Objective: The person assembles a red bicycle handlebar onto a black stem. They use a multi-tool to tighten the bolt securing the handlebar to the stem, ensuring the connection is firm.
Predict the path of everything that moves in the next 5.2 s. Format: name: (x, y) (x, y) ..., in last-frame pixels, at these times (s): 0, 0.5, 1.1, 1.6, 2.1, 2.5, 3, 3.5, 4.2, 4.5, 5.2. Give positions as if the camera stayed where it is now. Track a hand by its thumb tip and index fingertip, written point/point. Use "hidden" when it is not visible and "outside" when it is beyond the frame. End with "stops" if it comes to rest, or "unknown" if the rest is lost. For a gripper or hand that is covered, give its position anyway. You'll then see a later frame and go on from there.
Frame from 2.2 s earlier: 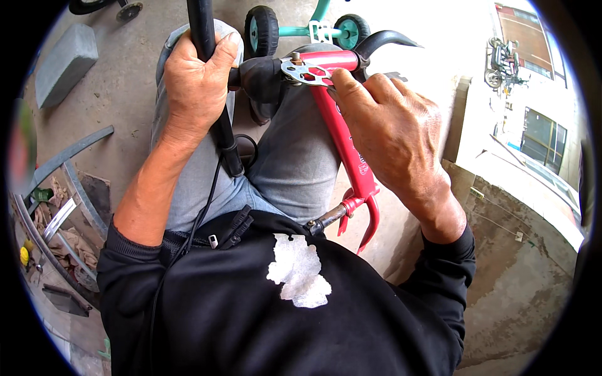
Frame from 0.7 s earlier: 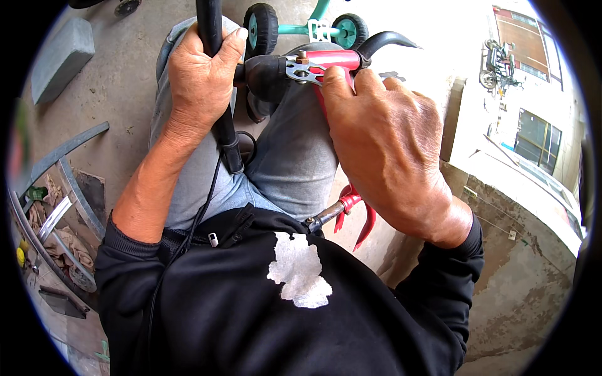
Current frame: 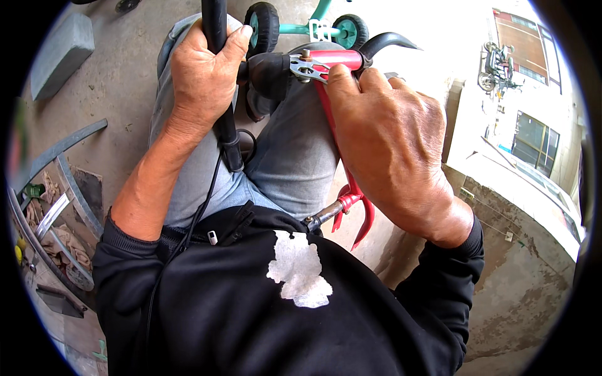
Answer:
silver multi-hole wrench: (318, 71) (318, 72) (319, 71) (332, 71) (338, 64) (342, 62) (351, 57) (342, 80) (336, 80) (334, 80) (330, 77)
red bicycle frame: (332, 127) (332, 128) (341, 131) (348, 126) (348, 125) (347, 127) (349, 129) (348, 133) (346, 133) (345, 132) (341, 132)
right hand: (351, 101)/(350, 78) (350, 100)/(350, 80) (353, 92)/(363, 96) (355, 85)/(351, 71) (344, 67)/(350, 57) (348, 66)/(345, 51) (358, 76)/(361, 60) (359, 97)/(362, 85) (361, 103)/(366, 90) (360, 102)/(369, 92) (363, 99)/(365, 95)

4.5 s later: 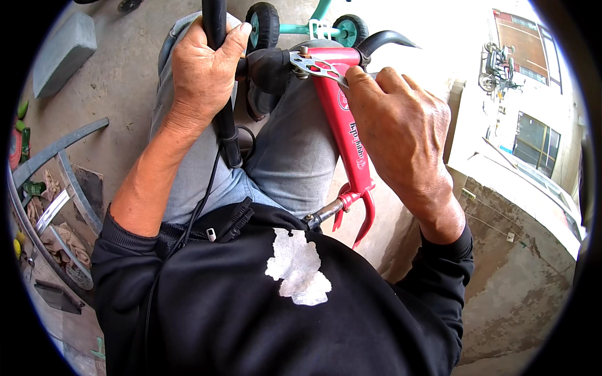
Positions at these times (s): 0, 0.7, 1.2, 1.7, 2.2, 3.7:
silver multi-hole wrench: (333, 74) (329, 71) (331, 71) (333, 68) (340, 62) (339, 80)
right hand: (359, 96)/(368, 86) (362, 93)/(364, 88) (363, 92)/(369, 88) (358, 87)/(361, 75) (350, 67)/(362, 58) (355, 101)/(362, 85)

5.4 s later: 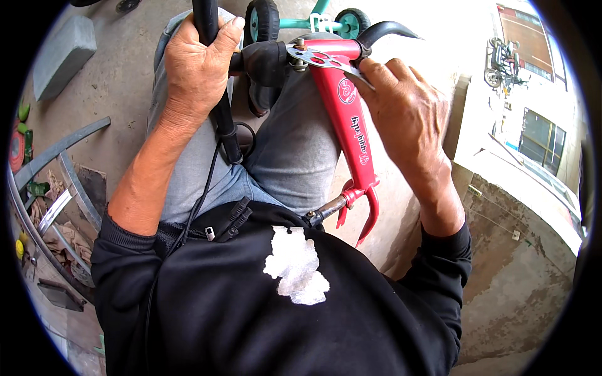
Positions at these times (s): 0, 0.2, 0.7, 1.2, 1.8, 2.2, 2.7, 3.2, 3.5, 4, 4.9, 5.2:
silver multi-hole wrench: (340, 66) (341, 56) (345, 54) (351, 61) (339, 72) (333, 75) (324, 72) (317, 69) (314, 67) (320, 67) (327, 64) (327, 63)
red bicycle frame: (349, 120) (349, 120) (350, 120) (349, 119) (348, 123) (342, 125) (337, 127) (332, 124) (326, 107) (336, 125) (344, 123) (345, 123)
right hand: (355, 81)/(370, 75) (356, 66)/(372, 58) (358, 62)/(355, 48) (367, 79)/(368, 61) (356, 97)/(360, 74) (350, 98)/(363, 91) (360, 102)/(364, 89) (347, 101)/(349, 77) (346, 99)/(347, 76) (352, 97)/(354, 78) (360, 87)/(364, 74) (358, 86)/(360, 75)

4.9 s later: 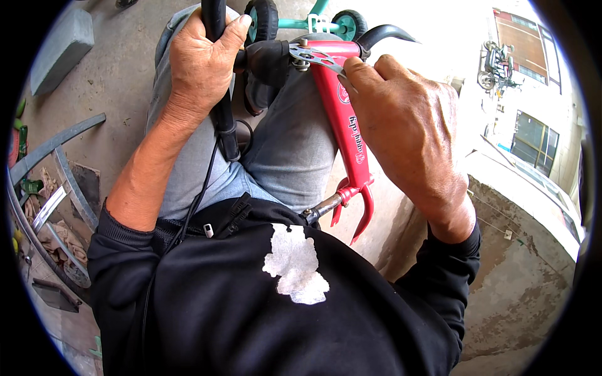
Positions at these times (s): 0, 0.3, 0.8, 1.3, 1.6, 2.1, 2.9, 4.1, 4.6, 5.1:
silver multi-hole wrench: (329, 64) (329, 63) (336, 61) (339, 52) (339, 52) (354, 64) (332, 74) (328, 65) (330, 64) (339, 60)
right hand: (360, 86)/(365, 74) (358, 86)/(360, 75) (362, 80)/(363, 66) (355, 60)/(354, 48) (362, 59)/(354, 46) (369, 88)/(372, 69) (358, 103)/(361, 85) (363, 97)/(363, 77) (358, 92)/(358, 71) (362, 76)/(366, 63)

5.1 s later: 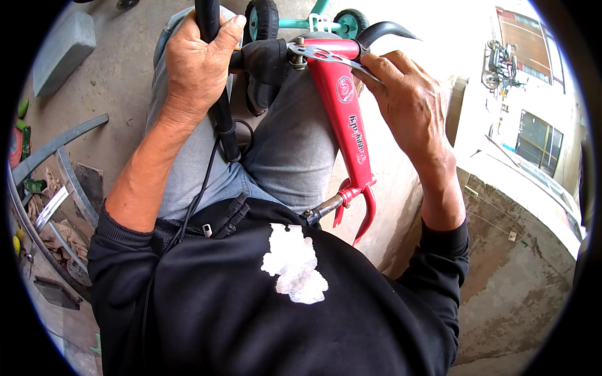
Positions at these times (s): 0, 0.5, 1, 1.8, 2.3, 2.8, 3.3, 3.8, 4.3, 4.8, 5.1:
silver multi-hole wrench: (339, 59) (342, 56) (349, 52) (337, 71) (331, 74) (334, 71) (330, 71) (324, 65) (328, 64) (339, 58) (340, 56)
right hand: (362, 75)/(367, 62) (358, 65)/(359, 48) (364, 67)/(363, 52) (359, 104)/(356, 77) (355, 103)/(354, 83) (357, 105)/(354, 80) (354, 100)/(351, 80) (358, 100)/(350, 76) (361, 90)/(351, 68) (370, 76)/(368, 60) (363, 65)/(362, 51)

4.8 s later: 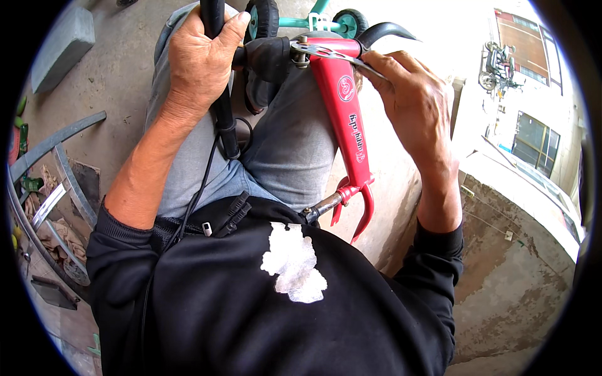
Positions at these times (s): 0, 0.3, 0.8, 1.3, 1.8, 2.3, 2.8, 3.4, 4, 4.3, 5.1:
silver multi-hole wrench: (340, 56) (340, 54) (354, 60) (344, 71) (340, 75) (375, 78) (364, 82) (355, 82) (338, 58) (334, 55) (324, 54)
red bicycle frame: (346, 118) (345, 118) (347, 118) (347, 120) (346, 121) (351, 117) (347, 113) (348, 111) (362, 139) (361, 140) (357, 137)
black handlebar with stem cover: (215, 56) (213, 57) (217, 56) (217, 56) (217, 57) (211, 51) (211, 39) (223, 55) (198, 61) (190, 90) (205, 86)
left hand: (246, 21)/(231, 30) (246, 19)/(231, 29) (247, 20)/(232, 30) (247, 20)/(232, 28) (246, 21)/(233, 30) (240, 22)/(223, 24) (240, 24)/outside (257, 70)/(302, 20) (241, 71)/(252, 36) (243, 90)/(239, 45) (267, 82)/(269, 30)
right hand: (371, 74)/(369, 59) (363, 64)/(362, 50) (373, 81)/(372, 64) (370, 97)/(370, 76) (368, 104)/(367, 81) (365, 101)/(369, 93) (359, 100)/(362, 94) (346, 95)/(358, 89) (307, 85)/(353, 66) (304, 87)/(350, 65) (299, 86)/(340, 64)

